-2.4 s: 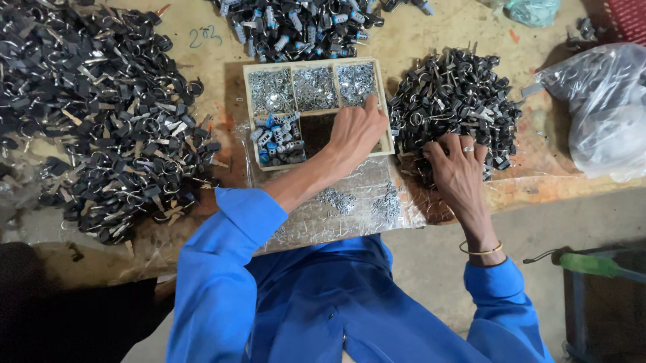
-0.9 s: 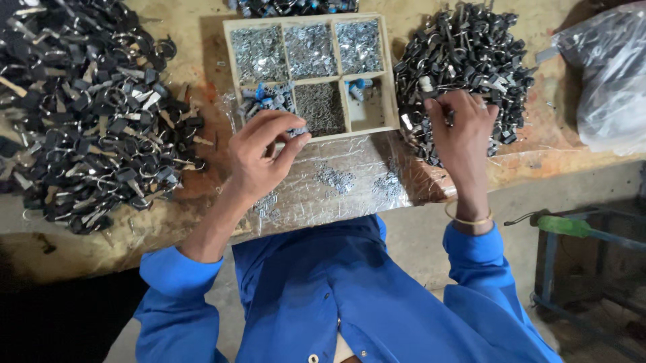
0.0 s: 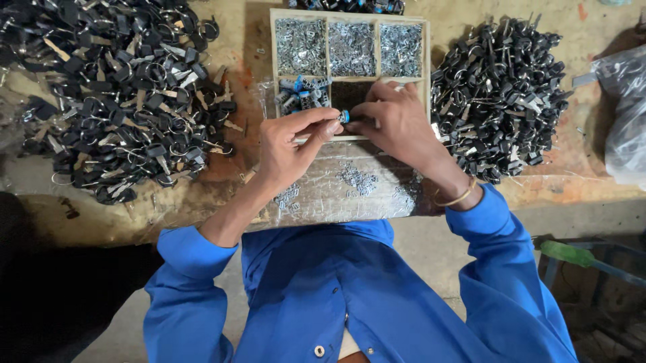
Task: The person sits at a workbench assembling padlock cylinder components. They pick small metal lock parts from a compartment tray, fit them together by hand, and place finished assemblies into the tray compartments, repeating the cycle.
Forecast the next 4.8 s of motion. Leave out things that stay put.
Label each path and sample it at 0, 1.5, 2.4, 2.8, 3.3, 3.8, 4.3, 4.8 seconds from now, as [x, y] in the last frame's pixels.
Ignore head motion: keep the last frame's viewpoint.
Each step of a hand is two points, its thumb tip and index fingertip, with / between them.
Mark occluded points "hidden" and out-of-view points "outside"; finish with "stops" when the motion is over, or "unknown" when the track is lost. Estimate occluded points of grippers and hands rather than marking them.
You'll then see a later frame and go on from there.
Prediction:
right hand: [352, 125]/[355, 115] [359, 108]/[362, 101] [354, 120]/[349, 112] [360, 106]/[365, 102] [354, 119]/[351, 110] [355, 132]/[345, 117] [352, 122]/[350, 110] [353, 126]/[346, 116]

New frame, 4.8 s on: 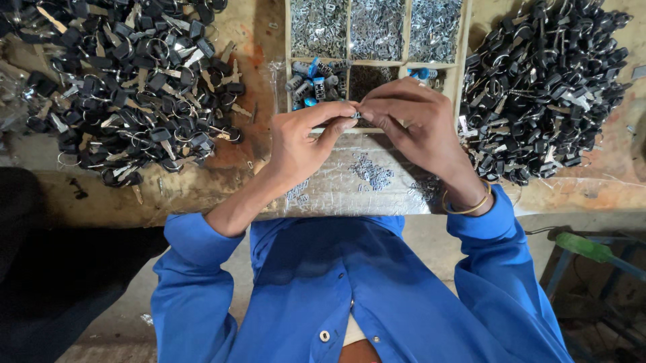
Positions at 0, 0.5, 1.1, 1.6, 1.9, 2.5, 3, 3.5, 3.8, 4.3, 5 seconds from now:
right hand: [371, 116]/[364, 106] [366, 110]/[363, 101] [383, 112]/[365, 99] [376, 96]/[382, 91] [375, 105]/[377, 98] [371, 114]/[370, 102] [378, 119]/[365, 105] [376, 117]/[373, 108] [380, 119]/[375, 108] [372, 114]/[371, 104] [401, 102]/[384, 75]

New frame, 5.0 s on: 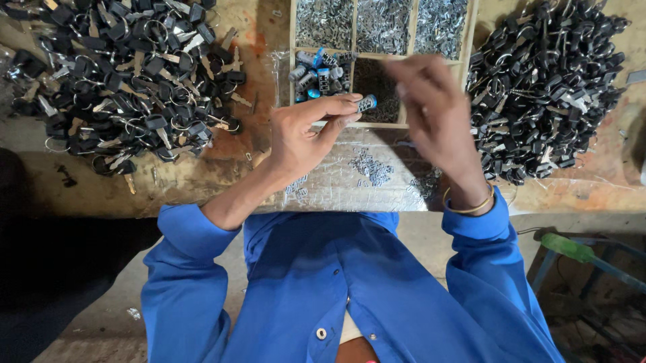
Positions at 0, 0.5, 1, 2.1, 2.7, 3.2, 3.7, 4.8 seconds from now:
blue-capped lock cylinder: [365, 104] [354, 100] [346, 170] [342, 204] [346, 202] [342, 203] stops
left hand: [349, 114]/[351, 104] [344, 110]/[341, 96] [336, 178]/[332, 168] [339, 214]/[335, 201] [340, 215]/[339, 204] [338, 213]/[334, 201] stops
right hand: [403, 98]/[388, 70] [419, 149]/[429, 142] [396, 195]/[407, 182] [371, 207]/[370, 198] [352, 213]/[354, 205] [391, 211]/[394, 205] [361, 208]/[365, 204] [366, 209]/[365, 205]

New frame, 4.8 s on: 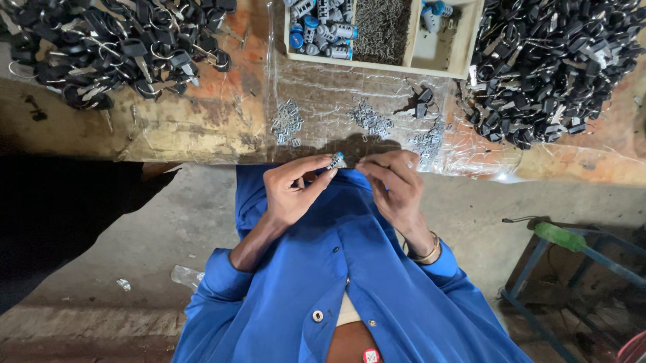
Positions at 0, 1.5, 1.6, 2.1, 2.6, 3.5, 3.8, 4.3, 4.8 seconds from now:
blue-capped lock cylinder: [335, 161] [331, 158] [332, 159] [300, 157] [302, 158] [312, 159] [285, 159] [315, 156] [319, 159]
left hand: [331, 172]/[328, 159] [327, 171]/[322, 157] [327, 171]/[323, 156] [296, 169]/[290, 158] [301, 172]/[293, 159] [312, 172]/[303, 162] [287, 170]/[276, 161] [313, 168]/[303, 155] [315, 171]/[311, 164]
right hand: [362, 172]/[361, 167] [342, 173]/[342, 165] [340, 169]/[345, 160] [319, 169]/[316, 150] [330, 174]/[337, 172] [318, 170]/[331, 154] [309, 176]/[307, 150] [333, 165]/[334, 158] [325, 170]/[334, 153]

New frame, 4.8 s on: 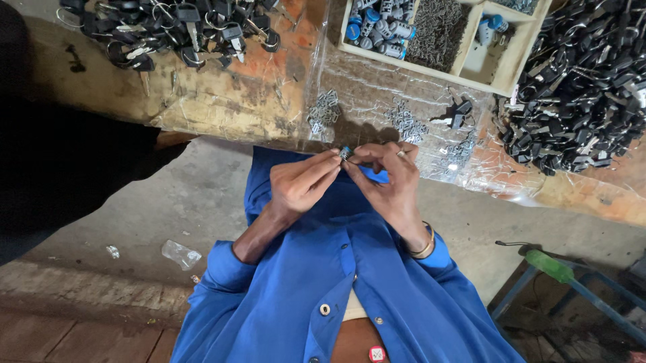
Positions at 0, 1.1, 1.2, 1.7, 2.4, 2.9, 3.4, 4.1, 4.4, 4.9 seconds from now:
blue-capped lock cylinder: [343, 154] [359, 167] [358, 167] [368, 179] hidden hidden hidden hidden hidden hidden
black-headed keys on a ring: [456, 114] [400, 165] [398, 166] [397, 182] hidden hidden hidden hidden hidden hidden
blue-capped lock cylinder: [485, 31] [485, 31] [485, 31] [485, 31] [485, 31] [485, 31] [481, 39] [477, 49] [418, 31] [423, 30]
black-headed keys on a ring: hidden hidden hidden hidden hidden [536, 124] [502, 138] [453, 115] stops
left hand: [337, 166]/[335, 158] [354, 169]/[358, 158] [354, 169]/[356, 158] [363, 185]/[362, 173] [361, 177]/[362, 159] [414, 92]/[421, 75] [471, 26]/[488, 21] [460, 58]/[480, 41] [404, 44]/[413, 21] [407, 47]/[412, 24]
right hand: [347, 166]/[360, 150] [395, 170]/[398, 156] [391, 171]/[393, 156] [385, 189]/[386, 177] [526, 68]/[543, 46] [521, 108]/[538, 108] [512, 126]/[522, 132] [446, 112]/[452, 98] [429, 66]/[436, 51] [442, 29]/[454, 28]

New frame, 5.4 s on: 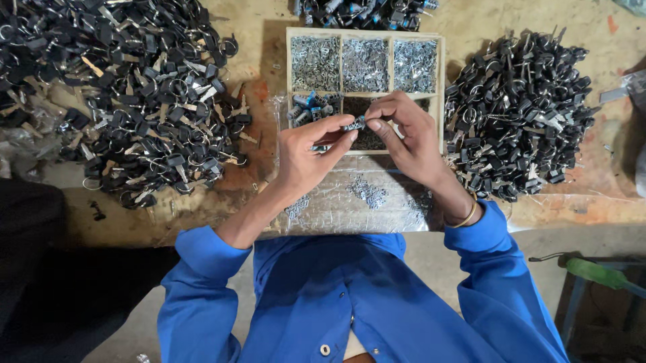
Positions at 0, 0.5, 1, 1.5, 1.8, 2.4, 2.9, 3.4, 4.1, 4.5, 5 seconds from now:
blue-capped lock cylinder: [354, 125] [355, 125] [355, 124] [356, 130] [356, 131] [355, 133] [355, 136] [354, 138] [353, 138] [356, 138] [360, 129]
left hand: [353, 135]/[350, 117] [355, 137]/[351, 120] [354, 136]/[348, 119] [355, 139]/[351, 123] [357, 140]/[349, 123] [357, 142]/[352, 126] [356, 143]/[353, 130] [358, 145]/[352, 133] [356, 142]/[351, 130] [358, 145]/[353, 131] [355, 138]/[354, 125]
right hand: [371, 123]/[373, 117] [404, 111]/[411, 106] [373, 132]/[376, 125] [374, 126]/[373, 118] [370, 127]/[366, 120] [368, 129]/[365, 121] [378, 143]/[364, 130] [368, 139]/[363, 134] [365, 140]/[364, 131] [366, 136]/[367, 130] [380, 130]/[381, 119]

